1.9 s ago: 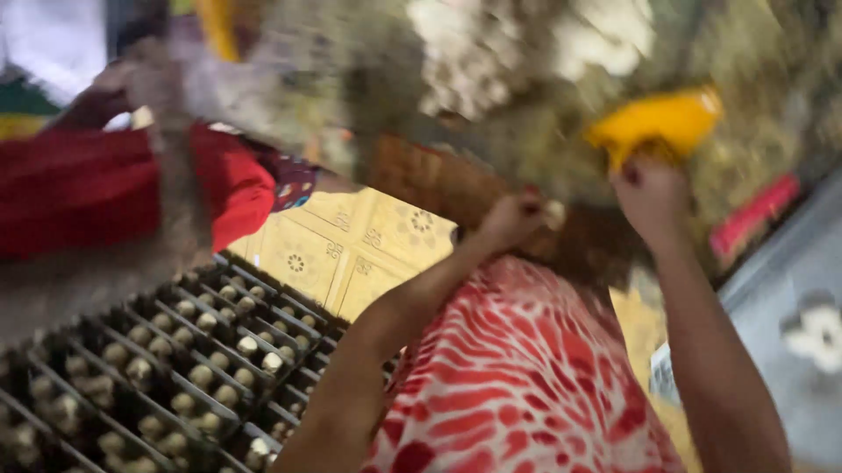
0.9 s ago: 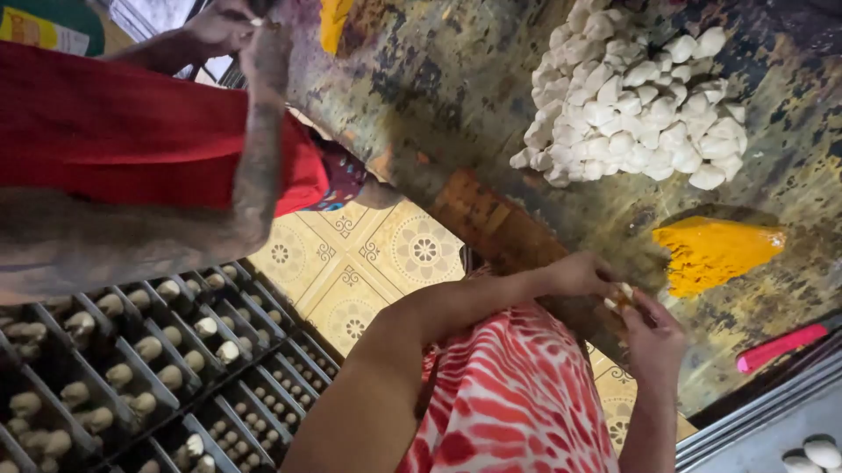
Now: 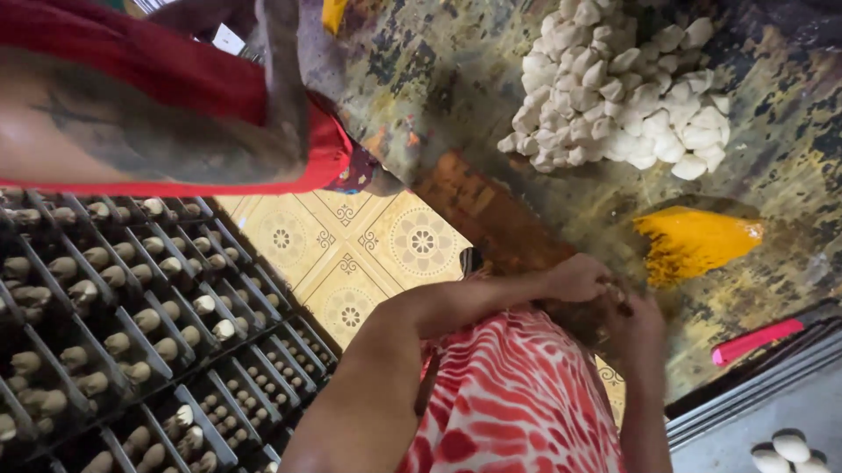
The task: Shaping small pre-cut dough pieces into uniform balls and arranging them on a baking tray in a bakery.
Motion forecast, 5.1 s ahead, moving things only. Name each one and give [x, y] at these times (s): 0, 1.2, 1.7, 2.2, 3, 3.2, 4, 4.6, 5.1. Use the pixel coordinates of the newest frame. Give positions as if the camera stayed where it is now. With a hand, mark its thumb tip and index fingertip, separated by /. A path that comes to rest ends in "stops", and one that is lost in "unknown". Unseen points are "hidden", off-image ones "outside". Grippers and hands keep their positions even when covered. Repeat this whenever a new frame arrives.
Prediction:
small white dough piece: [616, 297] [607, 300] [638, 373] outside outside stops
left hand: [608, 290]/[608, 292] [609, 291]/[628, 280] [640, 384]/[646, 381] [643, 402]/[649, 383] [588, 351]/[599, 333] [587, 305]/[597, 292] [594, 168]/[606, 164] [637, 57]/[645, 50] [609, 299]/[608, 297]
right hand: [607, 297]/[620, 291] [618, 311]/[634, 300] [651, 374]/[655, 374] outside [675, 397]/[682, 390] [643, 349]/[649, 337] [624, 304]/[655, 305] [667, 299]/[687, 298] [760, 249]/[769, 216]

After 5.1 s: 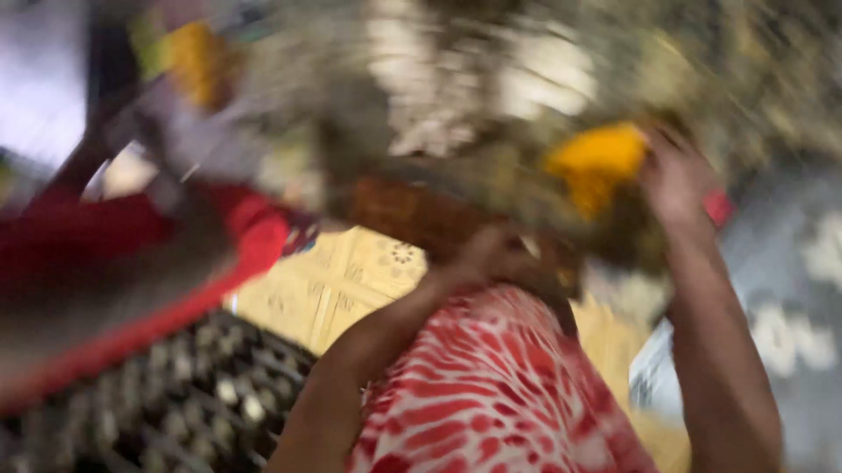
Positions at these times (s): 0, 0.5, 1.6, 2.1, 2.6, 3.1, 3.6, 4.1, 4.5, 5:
small white dough piece: [529, 246] [539, 262] [531, 245] [562, 245] [567, 250] [560, 246] [560, 247] [563, 246] [565, 245] [612, 282]
left hand: [536, 258]/[535, 255] [539, 270]/[527, 266] [518, 249]/[524, 250] [559, 256]/[564, 248] [556, 250]/[552, 259] [561, 251]/[565, 243] [554, 251]/[560, 245] [560, 267]/[568, 261] [564, 257]/[575, 230] [605, 273]/[614, 255]
right hand: [647, 158]/[641, 125] [638, 186]/[642, 179] [514, 258]/[522, 241] [548, 261]/[550, 248] [558, 261]/[562, 248] [550, 255]/[556, 249] [554, 254]/[558, 252] [561, 254]/[570, 256] [567, 250]/[574, 242] [617, 285]/[637, 274]

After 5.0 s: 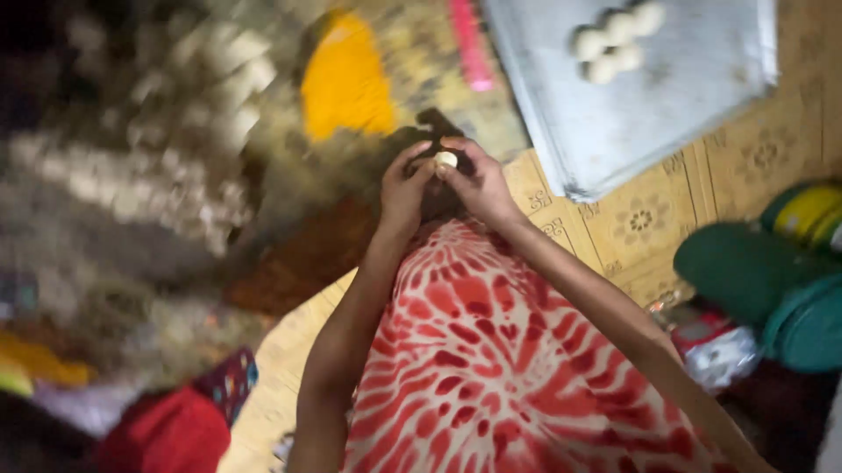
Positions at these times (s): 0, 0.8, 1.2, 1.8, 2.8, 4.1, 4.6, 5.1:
small white dough piece: [446, 162] [640, 55] stops
small white dough piece: hidden hidden [274, 119] [381, 192] [390, 162] [425, 168] [671, 25] hidden
left hand: [434, 162]/[425, 141] [283, 91]/[292, 108] [279, 132]/[264, 122] [382, 193]/[380, 190] [399, 171]/[387, 151] [422, 165]/[402, 135] [432, 153]/[432, 138] [238, 72]/[245, 42]
right hand: [442, 169]/[445, 143] [655, 48]/[647, 40] [395, 116]/[387, 103] [359, 111]/[379, 115] [390, 176]/[386, 162] [439, 159]/[436, 145] [650, 36]/[649, 28] [556, 73]/[553, 80]

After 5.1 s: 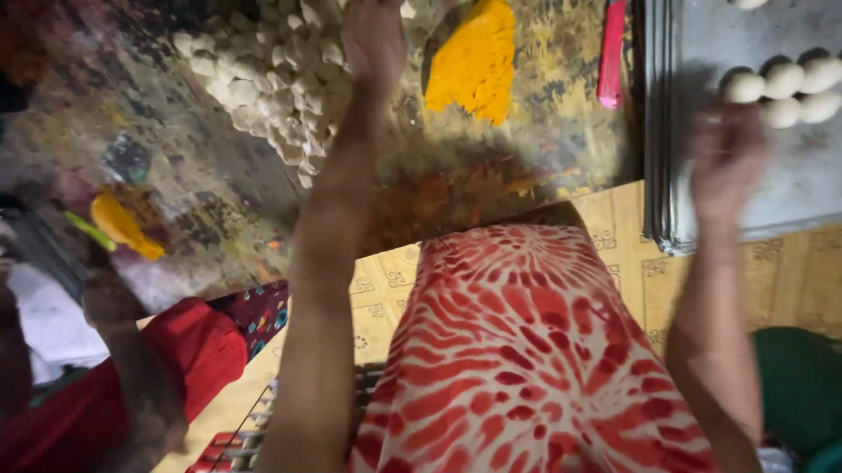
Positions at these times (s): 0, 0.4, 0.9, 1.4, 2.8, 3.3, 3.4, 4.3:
small white dough piece: hidden hidden [455, 210] [470, 169] [503, 152] [514, 158] [513, 162] [503, 163]
left hand: [384, 21]/outside [427, 41]/[438, 10] [451, 216]/[453, 216] [460, 183]/[455, 187] [498, 169]/[498, 166] [497, 166]/[504, 167] [498, 172]/[504, 172] [494, 157]/[480, 129]
right hand: [714, 104]/[705, 111] [508, 72]/[498, 32] [509, 34]/[494, 26] [509, 76]/[519, 65] [500, 164]/[500, 147] [496, 177]/[499, 164] [503, 175]/[506, 169] [525, 160]/[527, 135]

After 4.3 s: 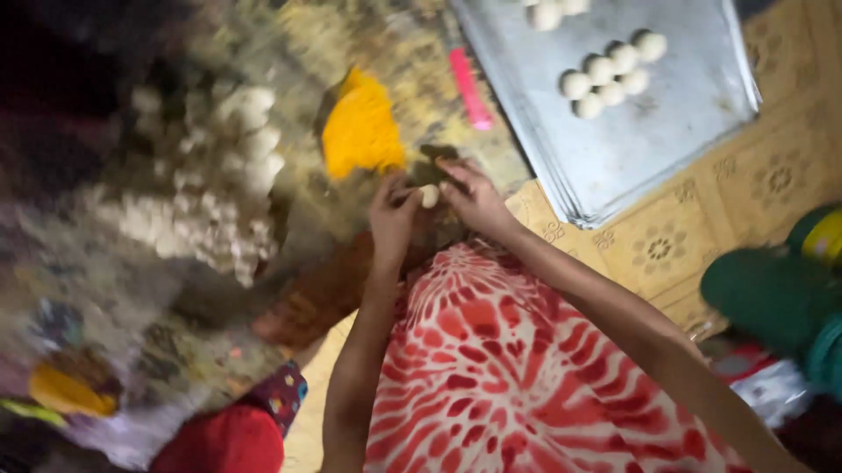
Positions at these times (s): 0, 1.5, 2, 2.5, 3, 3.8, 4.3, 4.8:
small white dough piece: [429, 196] [687, 69] stops
small white dough piece: hidden [343, 193] [424, 222] [395, 180] [415, 200] [453, 195] [452, 190] [493, 178]
left hand: [421, 193]/[402, 173] [345, 197]/[336, 193] [426, 220]/[423, 215] [404, 184]/[402, 180] [426, 199]/[416, 187] [450, 194]/[450, 189] [462, 207]/[445, 182] [482, 177]/[470, 159]
right hand: [444, 188]/[438, 167] [428, 137]/[415, 126] [400, 112]/[406, 105] [425, 209]/[396, 185] [420, 209]/[413, 193] [456, 187]/[456, 184] [447, 197]/[451, 191] [488, 184]/[490, 159]

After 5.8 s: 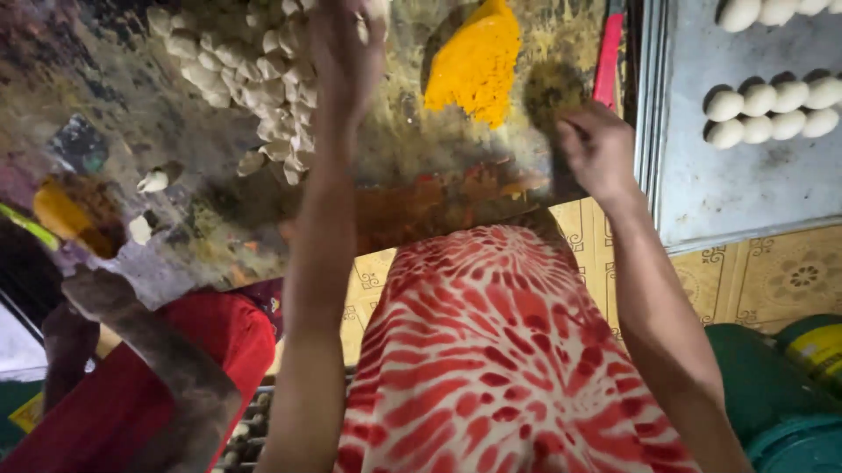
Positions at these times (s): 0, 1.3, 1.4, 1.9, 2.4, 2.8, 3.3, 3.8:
small white dough piece: hidden [443, 168] [439, 163] [473, 179] [500, 159] [499, 161] [505, 178] hidden
right hand: [564, 119]/[557, 114] [448, 186]/[450, 180] [451, 193]/[443, 184] [477, 191]/[473, 177] [512, 165]/[504, 151] [499, 164]/[511, 159] [502, 182]/[508, 173] [514, 176]/[517, 169]

